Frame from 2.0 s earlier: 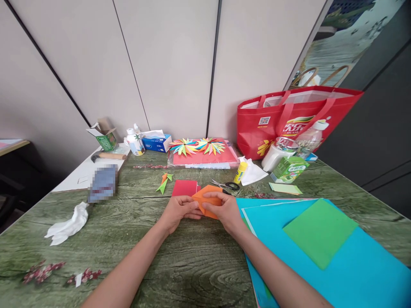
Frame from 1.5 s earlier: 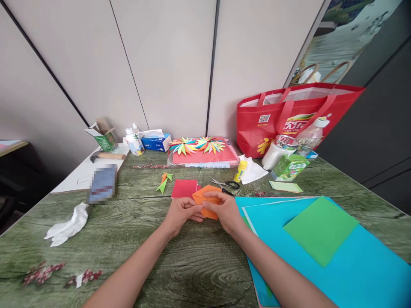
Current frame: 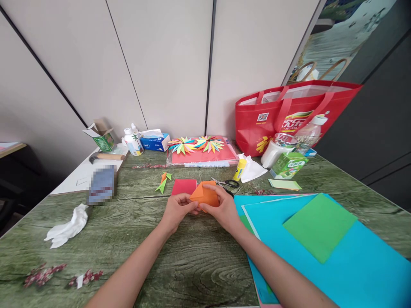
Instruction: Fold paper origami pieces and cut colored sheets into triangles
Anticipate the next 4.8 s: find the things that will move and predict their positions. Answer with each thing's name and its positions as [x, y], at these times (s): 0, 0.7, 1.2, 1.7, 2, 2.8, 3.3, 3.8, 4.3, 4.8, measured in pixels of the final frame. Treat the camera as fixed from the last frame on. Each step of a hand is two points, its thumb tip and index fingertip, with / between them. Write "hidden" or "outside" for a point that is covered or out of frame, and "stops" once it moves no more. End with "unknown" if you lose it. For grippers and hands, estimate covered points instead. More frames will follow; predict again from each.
orange origami paper: [205, 194] [203, 190] [204, 192] [205, 191] [207, 189] [202, 189] [206, 196] [206, 211] [207, 213] [209, 201]
left hand: [202, 204]/[199, 203] [200, 202]/[198, 200] [203, 206]/[199, 196] [202, 206]/[197, 192] [204, 208]/[200, 192] [202, 202]/[198, 199] [201, 202]/[201, 196] [200, 211]/[206, 197] [200, 204]/[201, 191] [206, 218]/[210, 202]
right hand: [202, 204]/[203, 186] [201, 203]/[211, 181] [201, 205]/[207, 185] [201, 205]/[205, 191] [204, 201]/[207, 189] [207, 204]/[209, 186] [217, 188]/[215, 184] [210, 190]/[212, 186] [208, 199]/[206, 198] [212, 192]/[211, 189]

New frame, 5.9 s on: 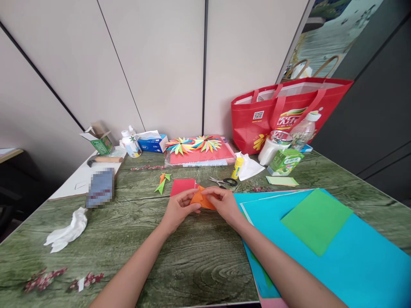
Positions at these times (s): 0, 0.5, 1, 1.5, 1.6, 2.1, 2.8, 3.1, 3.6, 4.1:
left hand: [202, 205]/[200, 191] [199, 202]/[200, 195] [198, 202]/[196, 194] [198, 201]/[193, 191] [197, 200]/[189, 190] [198, 200]/[192, 195] [200, 202]/[197, 191] stops
right hand: [208, 195]/[202, 195] [198, 207]/[197, 194] [199, 204]/[207, 188] [201, 201]/[208, 185] [202, 200]/[209, 185] [201, 202]/[206, 186] [202, 202]/[201, 194] stops

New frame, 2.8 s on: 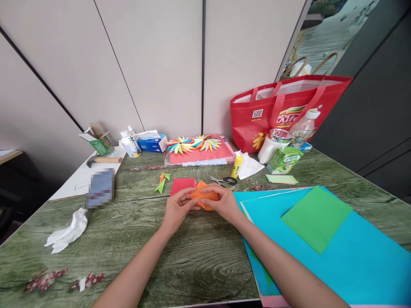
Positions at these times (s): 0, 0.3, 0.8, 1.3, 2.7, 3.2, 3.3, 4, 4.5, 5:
left hand: [200, 201]/[197, 190] [200, 201]/[196, 189] [200, 201]/[197, 190] [199, 200]/[196, 189] [198, 199]/[195, 191] [201, 202]/[197, 191] [204, 203]/[200, 198] [205, 203]/[198, 209] [202, 203]/[204, 206] [198, 197]/[201, 198]
right hand: [202, 201]/[201, 193] [201, 202]/[201, 194] [201, 201]/[200, 196] [201, 202]/[200, 195] [201, 200]/[200, 196] [202, 199]/[201, 195] [202, 198]/[201, 195] [202, 200]/[200, 196] [202, 204]/[201, 201] [200, 203]/[205, 183]

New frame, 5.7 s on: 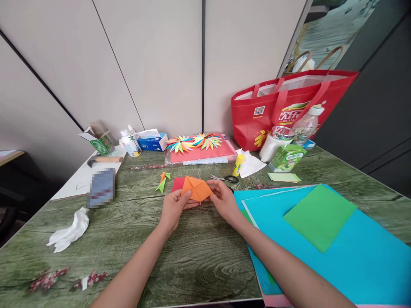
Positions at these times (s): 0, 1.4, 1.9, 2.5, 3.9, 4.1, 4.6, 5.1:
orange origami paper: [196, 189] [198, 196] [196, 197] [198, 204] [197, 190] stops
left hand: [194, 191]/[195, 192] [198, 198]/[197, 192] [192, 193]/[192, 184] [197, 196]/[196, 187] [194, 192]/[194, 192] stops
right hand: [209, 195]/[208, 185] [209, 196]/[202, 193] [203, 198]/[199, 195] [204, 196]/[201, 192] [208, 203]/[198, 196] [201, 205]/[198, 197] [202, 196]/[203, 194] [201, 197]/[203, 200]

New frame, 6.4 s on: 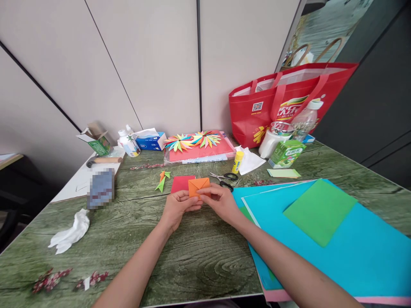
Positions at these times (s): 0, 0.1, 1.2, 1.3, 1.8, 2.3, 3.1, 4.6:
orange origami paper: [199, 187] [200, 187] [200, 187] [200, 187] [199, 186] [202, 189] [196, 185] [196, 196]
left hand: [200, 198]/[197, 195] [194, 191]/[197, 193] [200, 197]/[198, 197] [200, 197]/[198, 196] [199, 197]/[197, 197] [200, 198]/[198, 198] [197, 193]/[194, 193] [197, 195]/[197, 190]
right hand: [200, 196]/[197, 194] [202, 194]/[198, 191] [202, 195]/[201, 190] [202, 195]/[202, 188] [202, 195]/[207, 184] [200, 201]/[203, 184] [206, 192]/[207, 184] [204, 195]/[200, 189]

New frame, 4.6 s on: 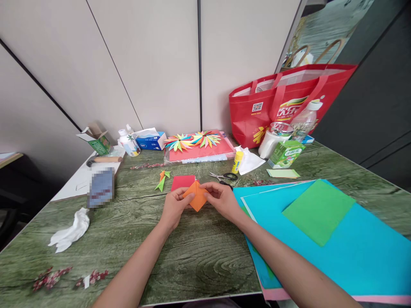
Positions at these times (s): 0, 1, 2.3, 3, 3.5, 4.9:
orange origami paper: [196, 195] [195, 200] [198, 199] [198, 199] [198, 199] [200, 204]
left hand: [197, 195]/[196, 190] [199, 197]/[196, 201] [203, 204]/[203, 198] [203, 203]/[203, 198] [203, 203]/[203, 197] [205, 207]/[203, 205]
right hand: [204, 195]/[199, 188] [202, 192]/[199, 194] [202, 197]/[204, 193] [202, 197]/[205, 192] [202, 197]/[205, 192] [203, 195]/[204, 197]

